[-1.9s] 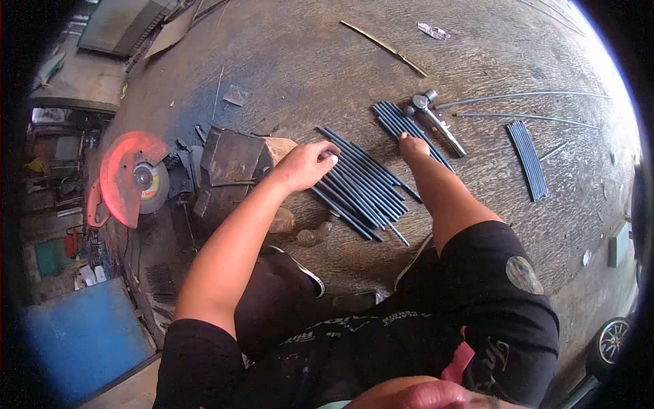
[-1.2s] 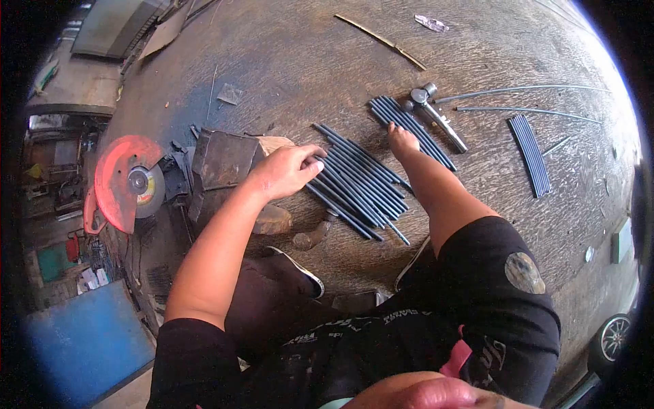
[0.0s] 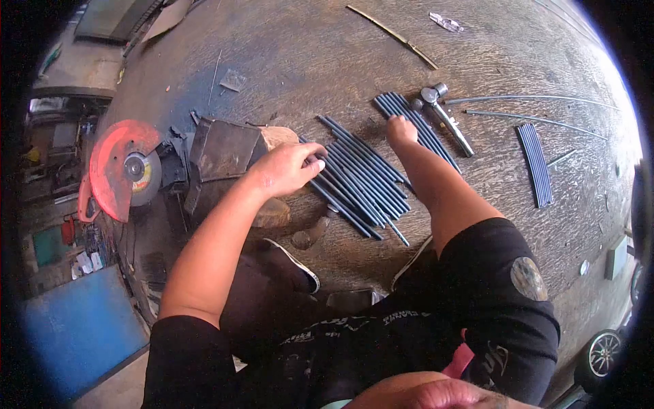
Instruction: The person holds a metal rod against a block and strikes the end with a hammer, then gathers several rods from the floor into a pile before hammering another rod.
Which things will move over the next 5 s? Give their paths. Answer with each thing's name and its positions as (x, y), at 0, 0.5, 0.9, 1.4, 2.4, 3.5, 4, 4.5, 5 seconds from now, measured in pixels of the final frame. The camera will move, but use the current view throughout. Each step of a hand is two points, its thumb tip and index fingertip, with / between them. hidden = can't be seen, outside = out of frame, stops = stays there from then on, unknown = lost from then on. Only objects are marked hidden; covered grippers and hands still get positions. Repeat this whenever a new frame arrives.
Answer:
short steel rod: (391, 170) (391, 170) (390, 171) (391, 167) (403, 137) (406, 137) (406, 137) hidden hidden
short steel rod: hidden hidden hidden hidden hidden (369, 156) (371, 150) (398, 139) (399, 139)
left hand: (323, 166)/(322, 155) (329, 164)/(328, 153) (359, 179)/(359, 168) (369, 180)/(367, 169) (360, 175)/(359, 163) (362, 178)/(361, 167) (362, 177)/(362, 164) (359, 176)/(358, 164) (355, 175)/(354, 164)
right hand: (394, 125)/(396, 125) (372, 143)/(375, 146) (372, 145)/(375, 148) (373, 143)/(375, 144) (388, 122)/(390, 120) (366, 143)/(369, 144) (364, 144)/(368, 142) (386, 134)/(388, 131) (351, 155)/(364, 148)

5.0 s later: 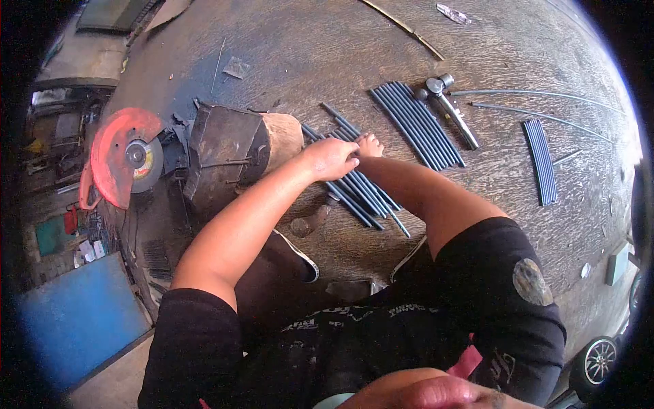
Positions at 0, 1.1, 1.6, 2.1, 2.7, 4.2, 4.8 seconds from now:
short steel rod: (362, 138) (394, 129) (398, 129) (398, 129) hidden hidden hidden
short steel rod: hidden (372, 153) (371, 153) (388, 133) (396, 130) (396, 130) hidden
short steel rod: hidden hidden hidden (374, 164) (372, 163) (373, 162) (386, 132)
right hand: (354, 144)/(368, 136) (389, 138)/(392, 136) (374, 156)/(376, 152) (384, 138)/(384, 137) (360, 157)/(364, 154) (368, 149)/(371, 153) (382, 129)/(384, 131)

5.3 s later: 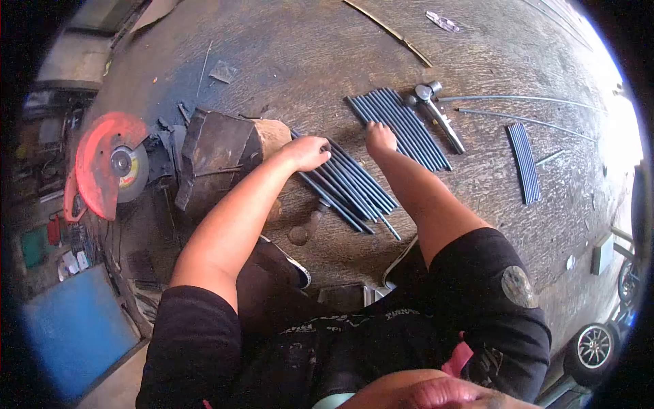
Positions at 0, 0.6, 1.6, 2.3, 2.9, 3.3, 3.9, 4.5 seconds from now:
short steel rod: (365, 172) (365, 172) (365, 172) (363, 171) (373, 149) stops
left hand: (329, 156)/(327, 148) (312, 174)/(310, 159) (330, 178)/(330, 166) (336, 168)/(334, 166) (326, 175)/(325, 174) stops
right hand: (371, 133)/(372, 131) (335, 151)/(334, 136) (366, 170)/(368, 167) (373, 178)/(374, 177) (382, 164)/(386, 158) (389, 161)/(390, 164) (378, 163)/(383, 165) (369, 186)/(373, 180)

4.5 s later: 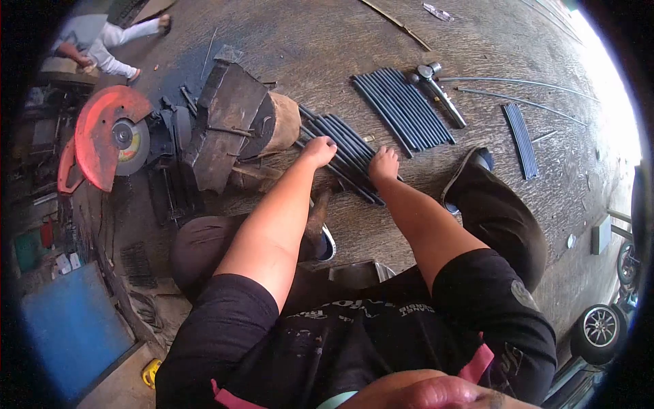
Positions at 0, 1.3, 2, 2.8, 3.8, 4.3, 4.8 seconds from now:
short steel rod: hidden hidden (373, 169) (381, 128) stops
bunch of short steel rods: (347, 150) (347, 150) (347, 150) (347, 150) (343, 144) (349, 136) (353, 138)
left hand: (334, 146)/(331, 146) (334, 148)/(331, 150) (337, 150)/(334, 150) (335, 152)/(331, 151) (335, 151)/(331, 151) (337, 150)/(332, 149) (339, 164)/(324, 146)
right hand: (379, 156)/(382, 151) (373, 159)/(376, 157) (370, 156)/(373, 154) (394, 139)/(394, 140) (357, 155)/(349, 138) (374, 166)/(382, 141) (363, 172)/(367, 143)

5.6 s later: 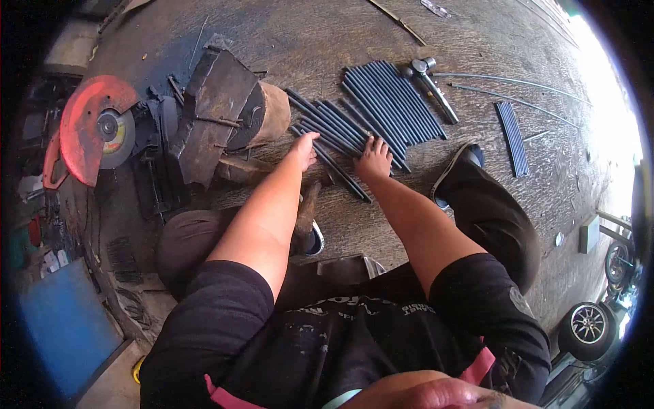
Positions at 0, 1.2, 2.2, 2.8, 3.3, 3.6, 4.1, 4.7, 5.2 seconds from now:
short steel rod: (331, 165) (331, 165) (331, 165) (331, 165) (331, 165) (331, 165) (331, 165) (331, 150) (335, 143)
left hand: (318, 133)/(311, 142) (321, 131)/(311, 140) (320, 130)/(313, 137) (321, 130)/(312, 139) (315, 123)/(308, 138) (314, 122)/(308, 137) (313, 121)/(309, 134) (323, 122)/(319, 132) (320, 112)/(332, 126)
right hand: (356, 160)/(375, 135) (351, 151)/(366, 135) (339, 150)/(351, 128) (340, 161)/(344, 136) (336, 166)/(339, 141) (338, 166)/(338, 142) (337, 166)/(332, 149) (346, 170)/(332, 154) (358, 159)/(361, 137)

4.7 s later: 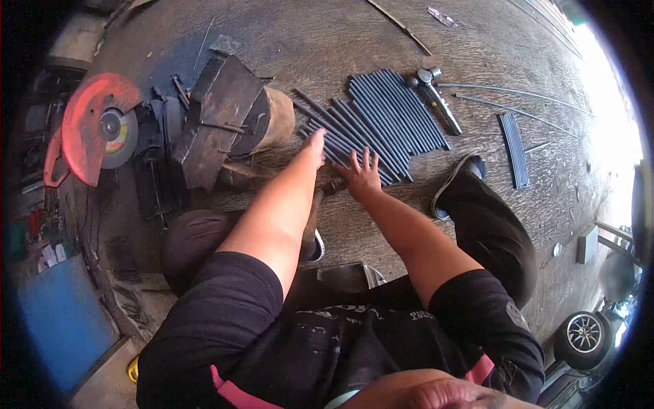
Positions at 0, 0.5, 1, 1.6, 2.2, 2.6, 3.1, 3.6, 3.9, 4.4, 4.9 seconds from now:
short steel rod: (335, 160) (339, 152) (339, 149) (341, 145) (344, 147) (329, 138) (382, 86) (299, 172) (299, 170) (265, 185) (277, 166)
left hand: (327, 130)/(323, 139) (325, 120)/(336, 134) (327, 125)/(325, 137) (342, 135)/(340, 139) (316, 145)/(317, 150) (281, 105)/(294, 115) (180, 120)/(218, 63) (144, 248)/(181, 214) (147, 284)/(197, 264) (91, 325)/(149, 313) (125, 232)/(188, 191)
right hand: (349, 179)/(335, 163) (361, 168)/(364, 146) (364, 172)/(373, 150) (362, 176)/(364, 168) (362, 170)/(366, 167) (342, 161)/(360, 156) (461, 148)/(475, 139) (383, 195)/(394, 170) (381, 175)/(387, 145) (358, 196)/(364, 167) (349, 177)/(357, 156)

